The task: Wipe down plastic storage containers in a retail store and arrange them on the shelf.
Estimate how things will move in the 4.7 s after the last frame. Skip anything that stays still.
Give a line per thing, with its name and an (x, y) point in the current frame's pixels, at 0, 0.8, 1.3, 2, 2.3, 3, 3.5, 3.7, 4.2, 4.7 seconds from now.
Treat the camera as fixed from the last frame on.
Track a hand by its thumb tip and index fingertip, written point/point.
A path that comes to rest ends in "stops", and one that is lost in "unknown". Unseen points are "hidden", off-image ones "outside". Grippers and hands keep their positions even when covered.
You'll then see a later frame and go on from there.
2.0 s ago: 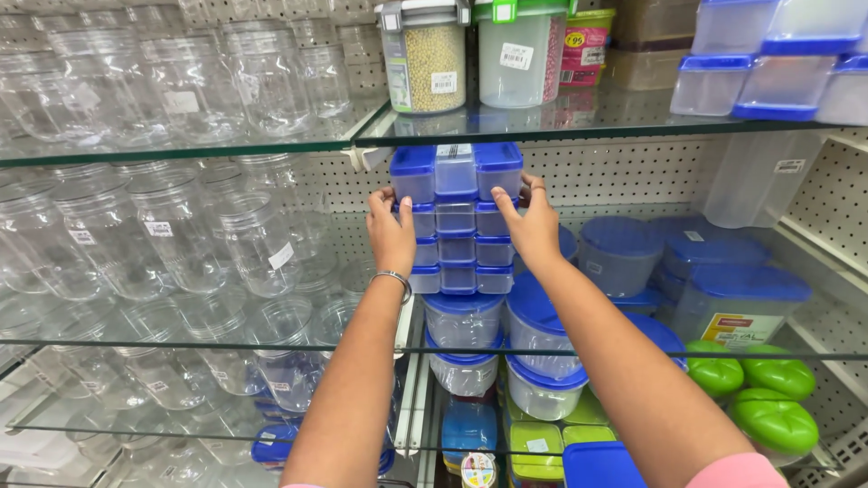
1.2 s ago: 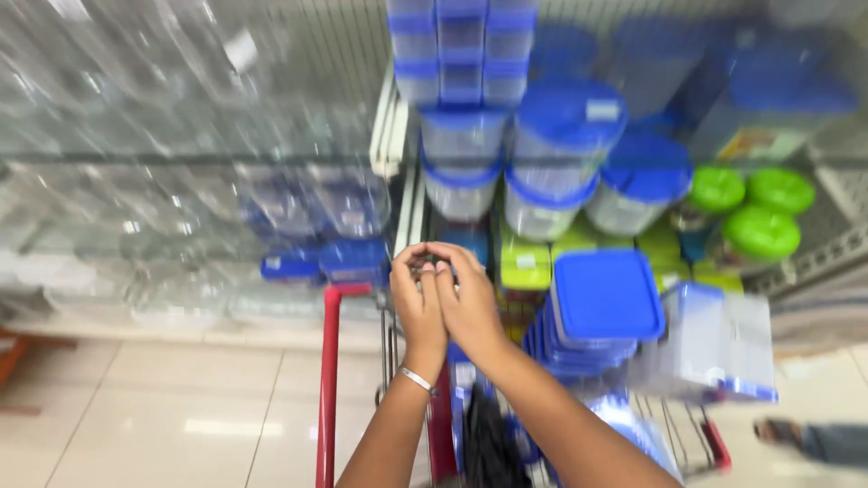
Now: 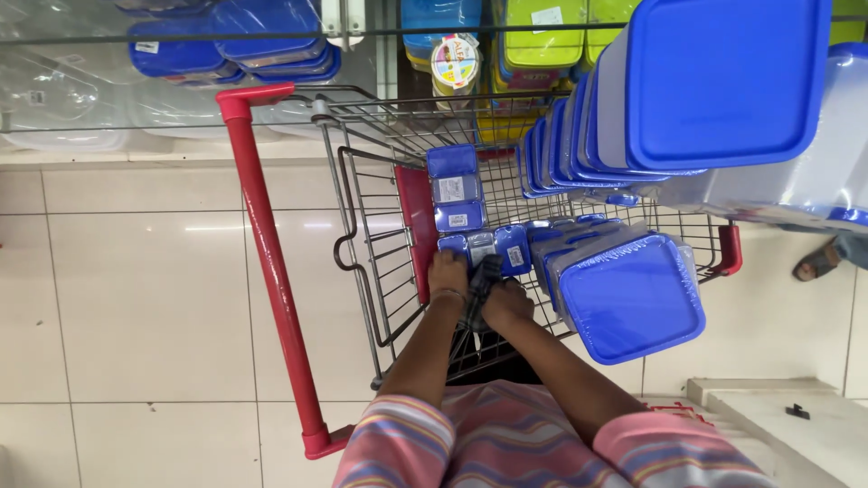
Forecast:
three-pack of small blue-lidded containers: (483, 251) (473, 237) (444, 283) (420, 320) (422, 327) (439, 310) (436, 340) (407, 304) (422, 330) (409, 333)
dark plaid cloth: (483, 287) (472, 303) (472, 345) (487, 365) (508, 357) (510, 327) (491, 376) (445, 411) (447, 372) (461, 377)
left hand: (458, 269)/(460, 262) (475, 245)/(455, 209) (382, 266)/(439, 253) (370, 290)/(433, 265) (371, 292)/(432, 257) (375, 282)/(424, 251) (404, 298)/(441, 282) (379, 287)/(418, 266) (386, 301)/(433, 267) (366, 290)/(407, 265)
right hand: (487, 304)/(495, 295) (484, 320)/(485, 265) (443, 365)/(447, 325) (471, 346)/(457, 330) (493, 307)/(483, 273) (520, 283)/(515, 259) (473, 301)/(478, 259) (446, 368)/(432, 333) (453, 325)/(449, 289) (474, 312)/(474, 263)

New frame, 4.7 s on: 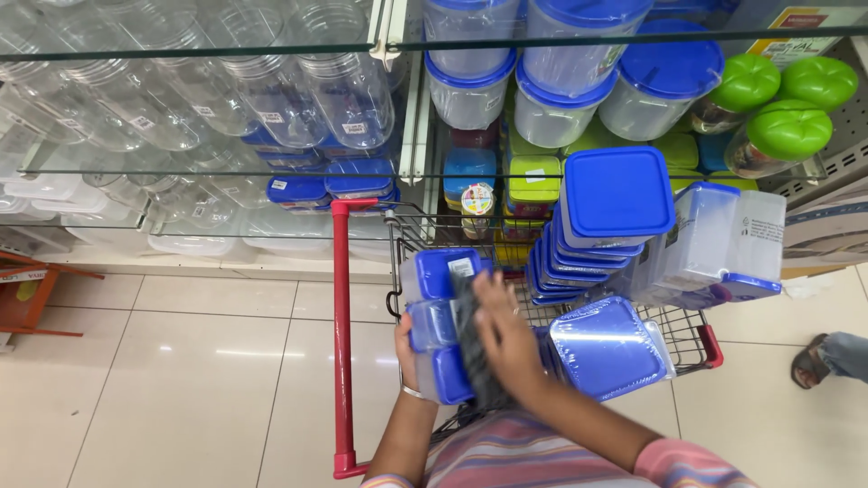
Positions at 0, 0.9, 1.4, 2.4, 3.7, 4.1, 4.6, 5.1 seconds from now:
three-pack of small blue-lidded containers: (442, 325) (456, 325) (463, 243) (473, 4) hidden hidden hidden hidden
three-pack of small blue-lidded containers: (474, 276) (474, 276) (474, 276) (474, 276) (474, 276) (476, 283) (474, 273) (447, 269)
dark plaid cloth: (479, 346) (493, 316) (506, 363) (506, 363) (477, 301) (477, 296) (490, 288) (472, 291)
left hand: (409, 312)/(440, 299) (408, 328)/(437, 308) (428, 277)/(399, 226) (437, 70)/(395, 48) (465, 331)/(448, 320) (476, 332)/(462, 322) (480, 311)/(459, 317) (445, 284)/(421, 291)
right hand: (487, 306)/(487, 271) (502, 304)/(494, 279) (490, 306)/(520, 242) (524, 63)/outside (493, 335)/(506, 307) (480, 309)/(509, 297) (499, 304)/(509, 300) (495, 312)/(498, 276)

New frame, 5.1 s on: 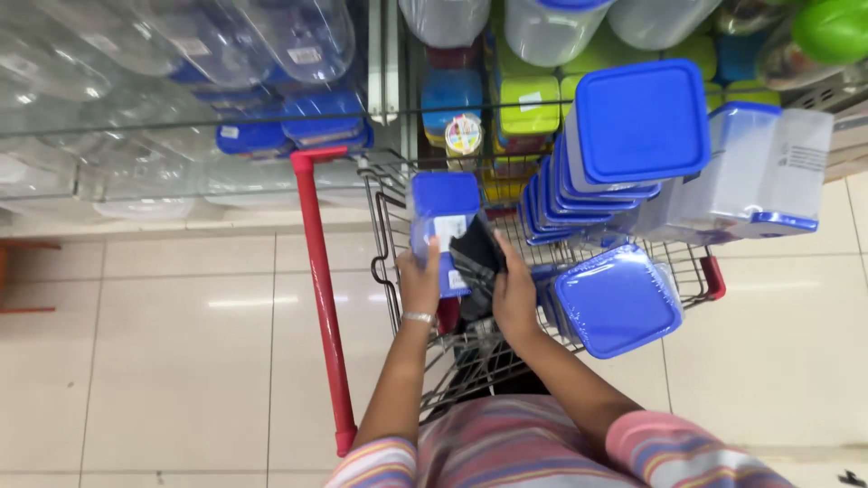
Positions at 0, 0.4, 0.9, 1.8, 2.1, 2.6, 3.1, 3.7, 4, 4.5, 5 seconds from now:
three-pack of small blue-lidded containers: (446, 230) (442, 239) (472, 268) (437, 230) (433, 227) (439, 242) (438, 252) (430, 261) (433, 281) (411, 269) (462, 304)
dark plaid cloth: (477, 260) (505, 300) (477, 248) (463, 285) (458, 333) (459, 341) (461, 353) (441, 367) (470, 303) (453, 360) (478, 280)
left hand: (445, 244)/(418, 249) (409, 269)/(401, 255) (470, 299)/(430, 262) (431, 260)/(403, 241) (411, 262)/(398, 245) (407, 276)/(430, 264) (413, 279)/(404, 255) (406, 313)/(433, 279) (400, 296)/(436, 273) (369, 299)/(411, 264) (431, 327)/(466, 289)
right hand: (502, 273)/(504, 233) (442, 325)/(432, 301) (479, 244)/(473, 223) (480, 269)/(476, 242) (454, 298)/(438, 279) (468, 311)/(471, 267) (474, 287)/(460, 252) (452, 334)/(453, 293) (485, 292)/(470, 262) (465, 333)/(459, 329) (473, 293)/(454, 267)

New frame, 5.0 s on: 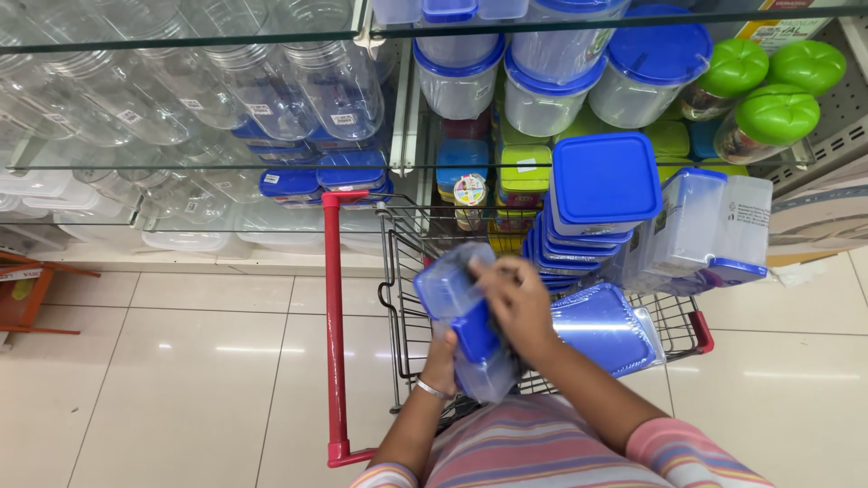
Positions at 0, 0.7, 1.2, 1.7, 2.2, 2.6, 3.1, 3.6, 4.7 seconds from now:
three-pack of small blue-lidded containers: (468, 323) (459, 324) (435, 298) (449, 285) (481, 140) outside outside hidden hidden
square clear container with blue lid: (601, 329) (601, 329) (601, 329) (601, 329) (601, 329) (601, 329) (601, 329) (601, 329) (461, 315)
dark plaid cloth: (484, 275) (481, 263) (487, 343) (486, 354) (492, 313) stops
left hand: (442, 328)/(472, 304) (418, 310)/(454, 294) (390, 297)/(419, 282) (408, 280)/(419, 271) (441, 194)/(390, 146) (415, 4)/outside (412, 3)/outside (530, 242)/(513, 215) (438, 324)/(417, 296)
right hand: (480, 297)/(465, 271) (483, 264)/(473, 247) (491, 302)/(484, 283) (482, 324)/(481, 271) (552, 169)/(577, 142) outside outside (578, 200)/(578, 178) (503, 290)/(484, 293)

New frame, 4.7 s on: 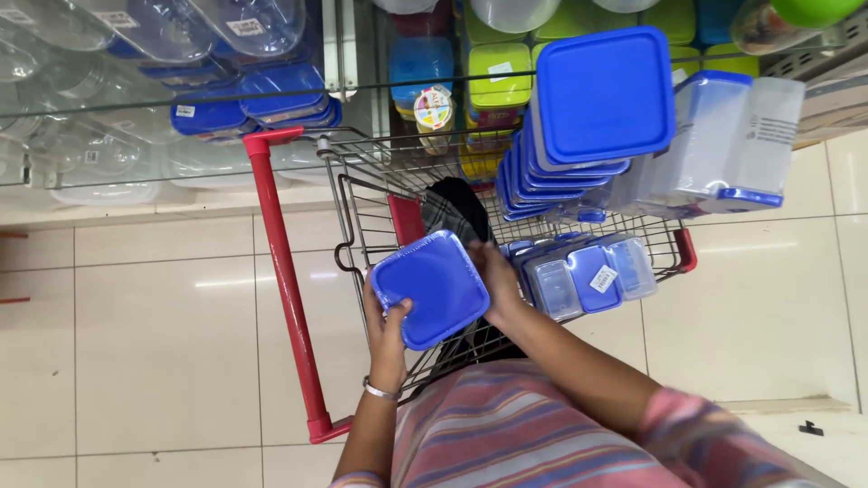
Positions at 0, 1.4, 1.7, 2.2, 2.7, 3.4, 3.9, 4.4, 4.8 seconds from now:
square clear container with blue lid: (430, 289) (413, 309) (439, 321) (437, 313) (435, 306) (425, 326) (422, 337) (459, 296) (431, 338)
dark plaid cloth: (454, 213) (466, 281) (490, 278) (486, 356) (512, 290) (450, 298) (487, 324) (520, 329) (467, 323)
left hand: (404, 302)/(381, 266) (398, 308)/(363, 263) (417, 324)/(370, 284) (436, 304)/(421, 274) (412, 311)/(354, 290) (398, 321)/(364, 278) (371, 341)/(360, 276) (400, 295)/(426, 275) (379, 320)/(421, 280)
right hand: (480, 245)/(459, 248) (441, 366)/(445, 342) (495, 282)/(495, 264) (464, 343)/(471, 274) (556, 269)/(520, 243) (449, 346)/(421, 344) (496, 302)/(473, 280) (498, 252)/(485, 221) (483, 334)/(464, 284)

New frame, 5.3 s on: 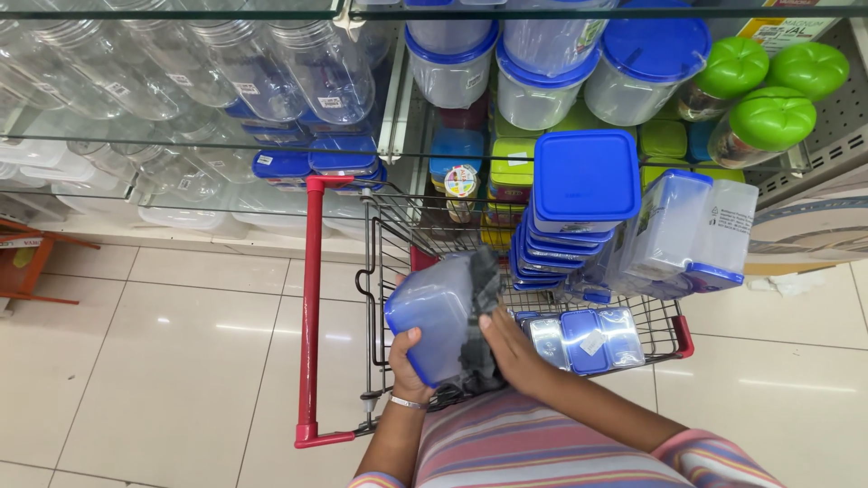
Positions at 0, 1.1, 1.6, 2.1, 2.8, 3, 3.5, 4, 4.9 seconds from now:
square clear container with blue lid: (437, 319) (456, 329) (438, 302) (453, 298) (460, 289) (471, 255) outside outside outside
dark plaid cloth: (481, 319) (497, 305) (497, 341) (482, 361) (496, 357) (496, 357) (496, 357) hidden hidden
left hand: (418, 330)/(412, 278) (454, 357)/(413, 282) (452, 333)/(375, 290) (438, 306)/(403, 274) (428, 286)/(422, 265) (410, 257)/(416, 251) (611, 10)/outside (566, 3)/outside (560, 16)/outside
right hand: (487, 318)/(484, 286) (483, 264)/(457, 282) (484, 272)/(455, 295) (497, 293)/(477, 306) (508, 281)/(486, 284) (523, 296)/(526, 251) (647, 42)/outside outside (637, 14)/outside

